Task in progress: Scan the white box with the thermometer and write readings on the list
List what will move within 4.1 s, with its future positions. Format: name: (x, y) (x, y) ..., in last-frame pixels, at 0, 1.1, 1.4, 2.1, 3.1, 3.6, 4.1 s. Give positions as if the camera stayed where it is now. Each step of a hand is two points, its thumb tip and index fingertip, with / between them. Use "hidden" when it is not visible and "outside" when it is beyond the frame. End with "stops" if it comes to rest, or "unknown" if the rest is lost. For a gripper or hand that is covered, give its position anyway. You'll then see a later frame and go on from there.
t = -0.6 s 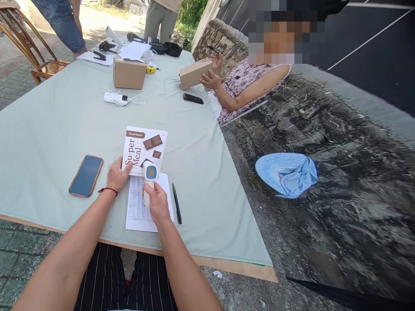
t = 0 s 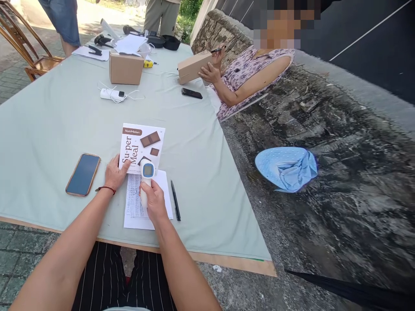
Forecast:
white Super Meal box: (142, 149) (143, 137) (142, 138) (146, 141) stops
white and blue infrared thermometer: (147, 176) (198, 194) (198, 201) stops
black pen: (175, 200) (175, 200) (175, 187) (173, 211) (177, 212) (173, 215) (166, 210)
left hand: (130, 160)/(128, 158) (132, 151)/(125, 137) (127, 157)/(116, 141) (146, 200)/(141, 173) (146, 201)/(145, 175) (145, 201)/(142, 176) (142, 201)/(139, 176)
right hand: (142, 182)/(142, 184) (191, 202)/(194, 195) (178, 199)/(172, 188) (165, 202)/(158, 195) (157, 204)/(155, 207) (153, 206)/(153, 209) (151, 205)/(151, 209)

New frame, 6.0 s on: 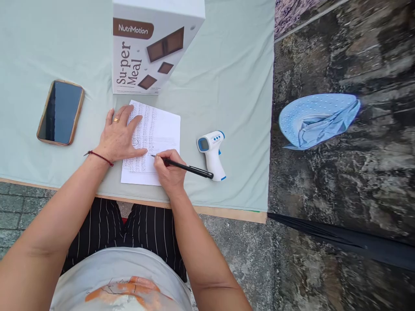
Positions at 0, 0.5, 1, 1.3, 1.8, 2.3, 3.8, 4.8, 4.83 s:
white Super Meal box: (154, 45) (154, 45) (154, 45) (154, 45) (154, 45) (139, 40) (137, 52) (143, 40) (143, 38)
white and blue infrared thermometer: (213, 153) (213, 153) (213, 153) (213, 153) (213, 153) (204, 146) (146, 113) (231, 144) (233, 143)
black pen: (184, 167) (180, 166) (182, 167) (180, 167) (176, 159) (167, 144) stops
right hand: (158, 157)/(156, 160) (157, 158)/(157, 161) (158, 158)/(157, 160) (157, 158)/(157, 162) (176, 143)/(167, 129) (192, 154)/(209, 141) (143, 122)/(138, 131) (202, 156)/(188, 156) (204, 156)/(189, 157)

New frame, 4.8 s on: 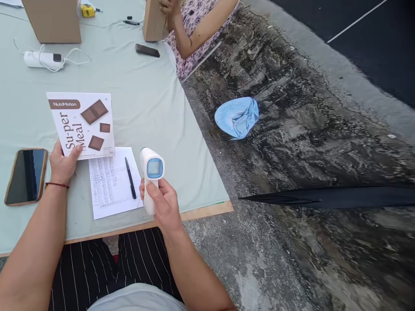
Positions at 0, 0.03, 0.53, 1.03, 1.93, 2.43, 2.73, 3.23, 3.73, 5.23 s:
white and blue infrared thermometer: (152, 175) (153, 173) (163, 167) (163, 176) stops
black pen: (130, 178) (130, 178) (130, 178) (134, 181) (149, 195) stops
right hand: (147, 183)/(143, 184) (148, 183)/(144, 184) (159, 175)/(167, 167) (133, 177)/(134, 169) (130, 189)/(130, 186) (127, 191)/(127, 193) stops

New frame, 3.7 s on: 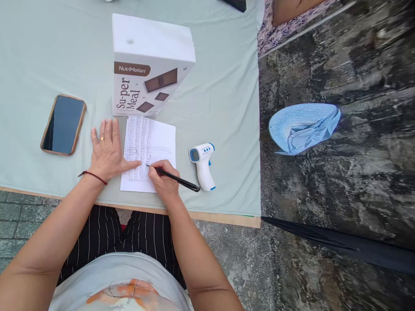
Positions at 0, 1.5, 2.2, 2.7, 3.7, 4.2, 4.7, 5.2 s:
white and blue infrared thermometer: (203, 164) (203, 164) (203, 164) (203, 164) (203, 164) (203, 164) (199, 156) (192, 156)
black pen: (174, 177) (175, 177) (176, 178) (176, 178) (181, 181) (162, 159) stops
right hand: (153, 168)/(152, 170) (153, 168)/(154, 170) (154, 168)/(155, 171) (155, 168)/(155, 171) (162, 165)/(160, 165) (173, 152)/(160, 142) (186, 165)/(200, 153) (183, 162)/(188, 154)

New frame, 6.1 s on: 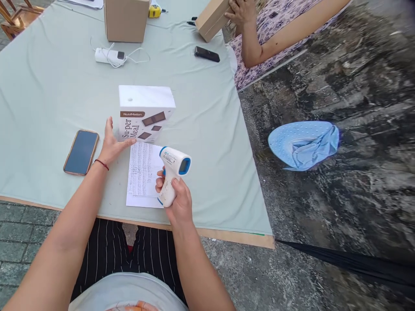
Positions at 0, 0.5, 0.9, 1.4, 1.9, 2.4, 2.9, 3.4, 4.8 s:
white Super Meal box: (145, 116) (142, 114) (148, 124) (145, 124) (144, 127) (143, 127) (127, 108) (137, 109) (146, 111)
white and blue infrared thermometer: (172, 171) (161, 165) (165, 153) (162, 133) (159, 135) (157, 135) (174, 168) (190, 175) (198, 178)
black pen: (164, 177) (164, 177) (164, 177) (164, 177) (164, 177) (164, 177) (164, 177) (164, 177) (177, 197)
left hand: (134, 142)/(113, 117) (130, 130)/(123, 122) (137, 135)/(131, 131) (137, 139)/(129, 133) (136, 141)/(129, 135) (136, 144)/(130, 133) (126, 132)/(117, 122) (129, 131)/(117, 112) (144, 183)/(140, 162)
right hand: (172, 179)/(164, 172) (160, 173)/(153, 169) (164, 159)/(157, 155) (158, 135)/(154, 140) (155, 136)/(152, 143) (152, 139)/(151, 143) (168, 174)/(163, 171) (184, 180)/(187, 174) (169, 186)/(162, 178)

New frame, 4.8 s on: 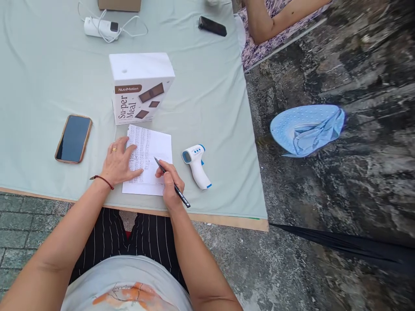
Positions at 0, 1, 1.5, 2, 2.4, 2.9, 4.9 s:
white and blue infrared thermometer: (196, 164) (196, 164) (196, 164) (196, 164) (196, 164) (196, 164) (190, 158)
black pen: (173, 183) (171, 181) (171, 181) (173, 181) (174, 181) (172, 181) (155, 164)
left hand: (140, 170)/(136, 149) (141, 171)/(137, 149) (141, 171)/(137, 150) (141, 171)/(137, 149) (141, 171)/(137, 149) (141, 171)/(137, 149) (130, 117)/(117, 94)
right hand: (165, 172)/(158, 165) (151, 174)/(150, 176) (152, 175)/(151, 176) (153, 175)/(152, 176) (153, 175)/(152, 176) (154, 175)/(152, 176) (181, 167)/(195, 157)

